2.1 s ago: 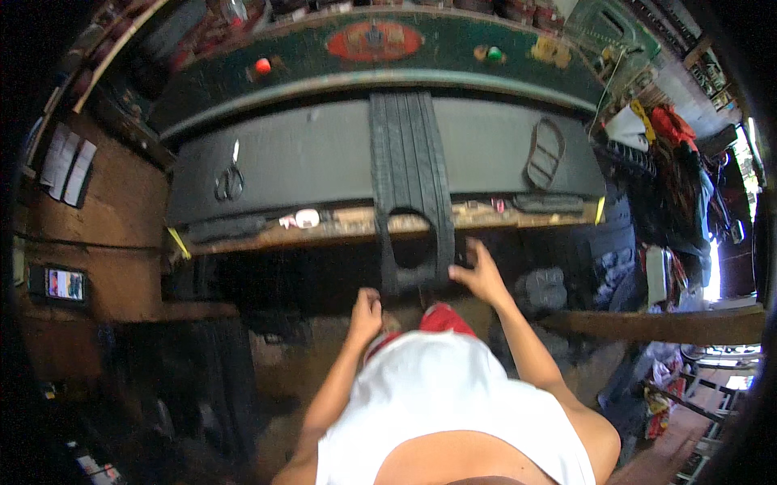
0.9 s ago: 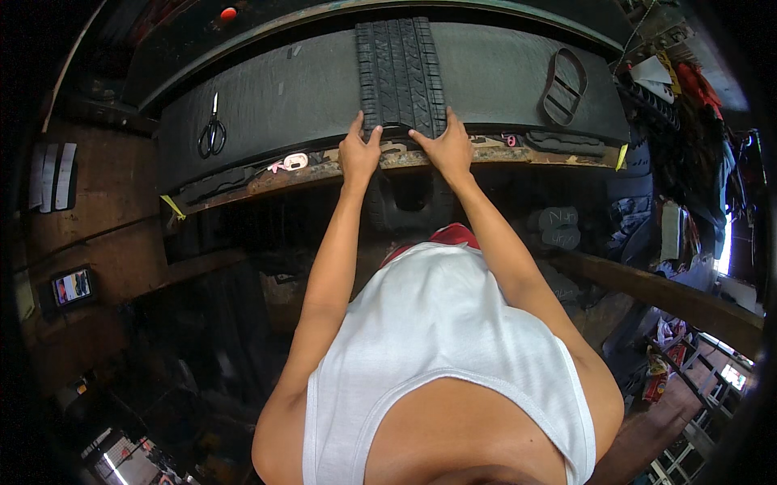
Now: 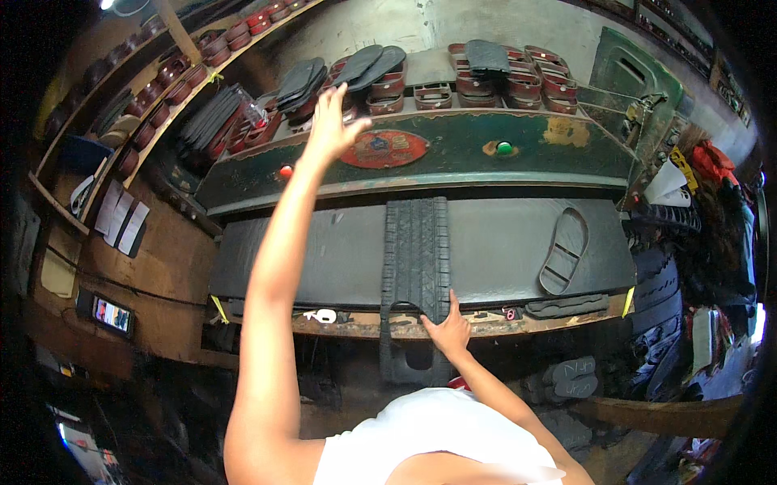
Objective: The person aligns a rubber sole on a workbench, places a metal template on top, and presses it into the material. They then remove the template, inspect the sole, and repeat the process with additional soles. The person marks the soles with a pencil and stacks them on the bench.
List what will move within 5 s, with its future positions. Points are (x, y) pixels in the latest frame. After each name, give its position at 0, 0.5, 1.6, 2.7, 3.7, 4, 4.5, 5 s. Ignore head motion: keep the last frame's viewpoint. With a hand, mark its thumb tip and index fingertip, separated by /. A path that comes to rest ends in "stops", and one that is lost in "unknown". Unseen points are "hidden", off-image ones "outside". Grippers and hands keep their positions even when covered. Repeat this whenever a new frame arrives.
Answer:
black rubber sole pair: (368, 65) (360, 49) (467, 278) (500, 54) hidden hidden hidden hidden
left hand: (367, 122)/(344, 84) (329, 54)/(323, 46) (451, 375)/(437, 341) (513, 36)/(470, 23) (392, 302)/(380, 291) stops
right hand: (424, 319)/(456, 290) (421, 320)/(452, 292) (464, 311)/(451, 281) (439, 307)/(456, 282) (429, 315)/(458, 294) stops

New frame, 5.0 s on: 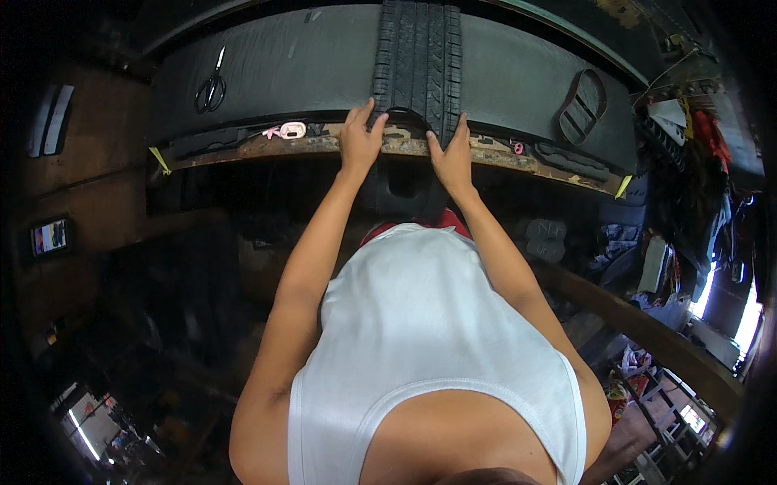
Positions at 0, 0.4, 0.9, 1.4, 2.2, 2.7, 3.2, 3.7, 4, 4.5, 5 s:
sole-shaped metal cutting die: (583, 107) (583, 107) (580, 105) (506, 61) (418, 50) stops
left hand: (385, 116)/(371, 99) (381, 119)/(369, 103) (374, 128)/(358, 107) (348, 98)/(348, 95) (407, 58)/(384, 47) (396, 56)/(383, 39) (392, 44)/(379, 43) (402, 49)/(381, 40) (401, 58)/(380, 42) (401, 60)/(381, 41) (394, 42)/(383, 40)
right hand: (429, 133)/(466, 114) (428, 136)/(463, 116) (547, 137)/(573, 119) (479, 123)/(491, 92) (427, 100)/(453, 53) (423, 114)/(441, 64) (432, 122)/(440, 64) stops

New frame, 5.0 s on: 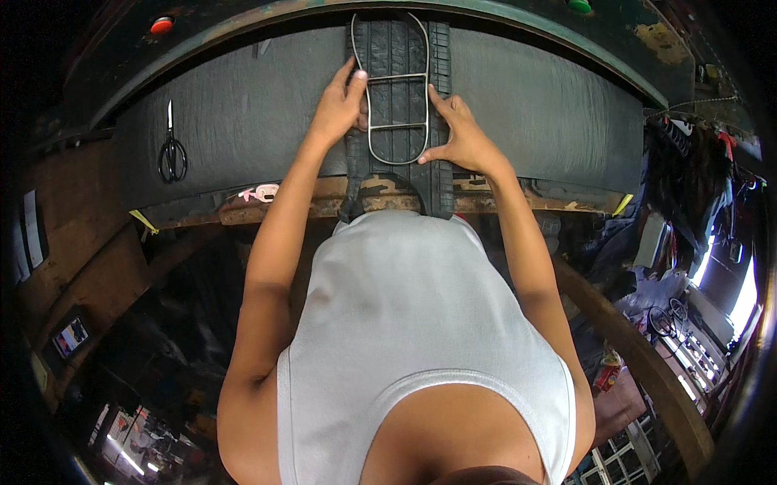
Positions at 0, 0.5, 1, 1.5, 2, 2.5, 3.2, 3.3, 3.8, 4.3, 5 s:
left hand: (366, 74)/(353, 62) (310, 55)/(316, 42) (133, 33)/(107, 30) (152, 49)/(134, 38) (152, 49)/(133, 38) (179, 39)/(148, 33) (174, 39)/(143, 35) (179, 35)/(147, 30) (184, 30)/(152, 24) (180, 33)/(151, 27) (157, 51)/(135, 45)
right hand: (420, 164)/(431, 87) (471, 108)/(479, 68) (593, 10)/(650, 17) (578, 34)/(624, 28) (581, 35)/(625, 29) (585, 36)/(618, 29) (594, 34)/(627, 29) (596, 32)/(629, 28) (602, 33)/(634, 34) unknown

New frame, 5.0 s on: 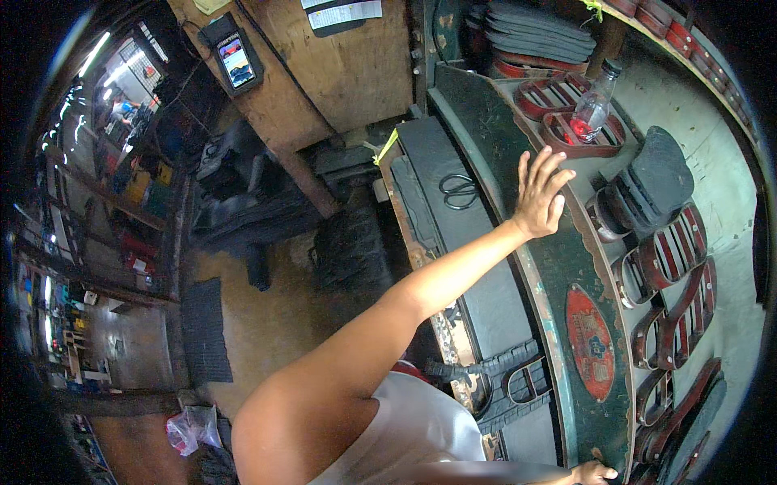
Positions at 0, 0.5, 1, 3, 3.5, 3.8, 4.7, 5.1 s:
sole-shaped metal cutting die: (531, 380) (531, 380) (531, 380) (531, 380) (531, 380) (531, 380) (616, 369) (606, 424)
gray sliding cutting board with wooden edge: (492, 315) (492, 315) (492, 315) (515, 367) (524, 361) (540, 352) (502, 337) (502, 337)
left hand: (563, 198)/(570, 172) (559, 195)/(566, 169) (558, 196)/(563, 169) (480, 307)/(484, 301) (484, 308)/(485, 297) (495, 315)/(490, 309) (540, 339)/(537, 344) (532, 388)/(540, 372)

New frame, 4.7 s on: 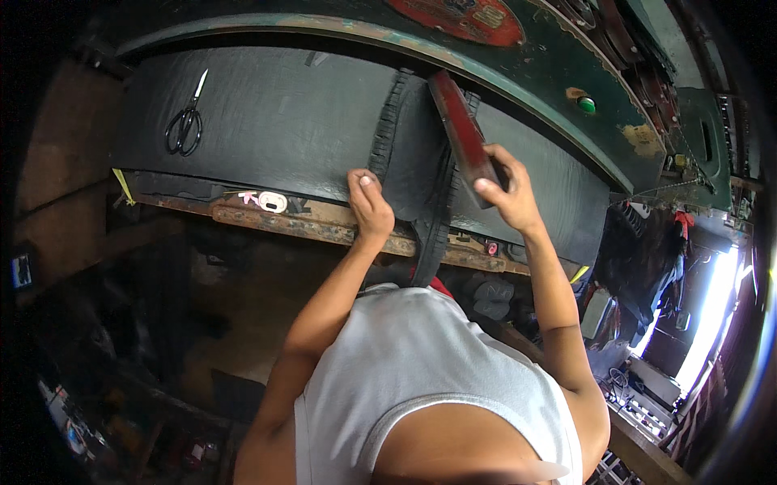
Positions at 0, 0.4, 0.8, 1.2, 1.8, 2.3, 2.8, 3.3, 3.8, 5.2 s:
sole-shaped metal cutting die: (461, 136) (518, 173) (573, 223) (567, 239) (568, 241) (584, 236) (578, 232) (605, 259) stops
black tire-tread sole: (410, 164) (413, 181) (510, 172) (498, 197) (472, 157) (538, 209) (530, 219) (566, 239) (565, 245) (563, 246)
black tire-tread sole: hidden (508, 176) (561, 221) (557, 235) (536, 217) (536, 217) (553, 193) (578, 248) (576, 252) hidden
left hand: (366, 174)/(372, 176) (407, 217)/(401, 192) (456, 233)/(477, 202) (465, 236)/(468, 210) (457, 194)/(438, 168) (504, 245)/(514, 201) (507, 256)/(493, 218) (528, 307)/(528, 241) (541, 296)/(534, 248) (543, 304)/(549, 249)
right hand: (468, 185)/(474, 155) (573, 236)/(548, 191) (578, 269)/(575, 232) (561, 272)/(562, 251) (547, 252)/(544, 266) (564, 246)/(561, 246) (547, 239)/(551, 233) (582, 269)/(584, 216) (583, 270)/(584, 220) (594, 255)/(574, 222)

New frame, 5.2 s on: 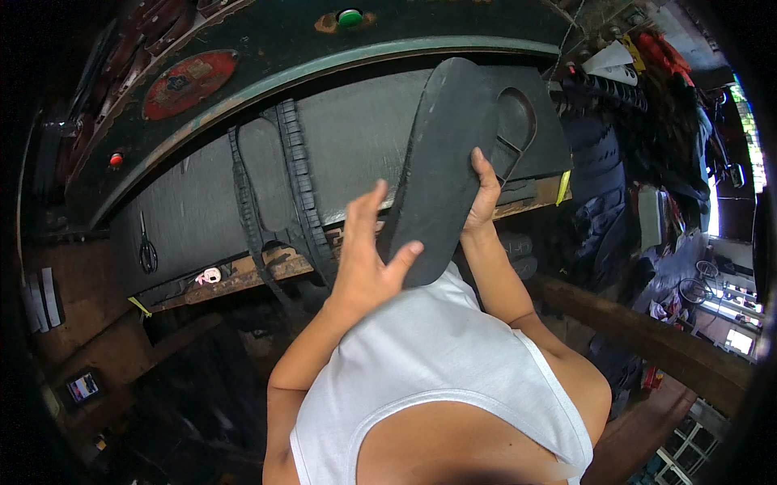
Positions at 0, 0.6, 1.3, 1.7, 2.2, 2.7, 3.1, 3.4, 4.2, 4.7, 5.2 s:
black tire-tread sole: (439, 170) (387, 155) (390, 160) (389, 159) (375, 164) (377, 167) (384, 161) (387, 162) (337, 170) (331, 174) (326, 189)
black tire-tread sole: hidden (402, 143) (407, 161) (403, 160) (401, 166) (388, 167) (395, 160) (401, 166) (440, 179) (437, 171) (428, 171)
left hand: (431, 254)/(392, 186) (408, 252)/(378, 187) (394, 247)/(378, 193) (400, 243)/(380, 190) (364, 226)/(370, 190) (376, 219)/(368, 186) (386, 223)/(375, 186) (385, 225)/(378, 188) (298, 224)/(354, 201) (298, 231)/(352, 203) (283, 230)/(338, 203)
right hand: (485, 150)/(434, 134) (419, 169)/(441, 105) (387, 191)/(415, 114) (382, 182)/(414, 113) (402, 155)/(403, 118) (406, 140)/(394, 125) (405, 143)/(401, 123) (402, 160)/(404, 126) (470, 157)/(409, 147) (493, 155)/(414, 133) (478, 153)/(405, 139)

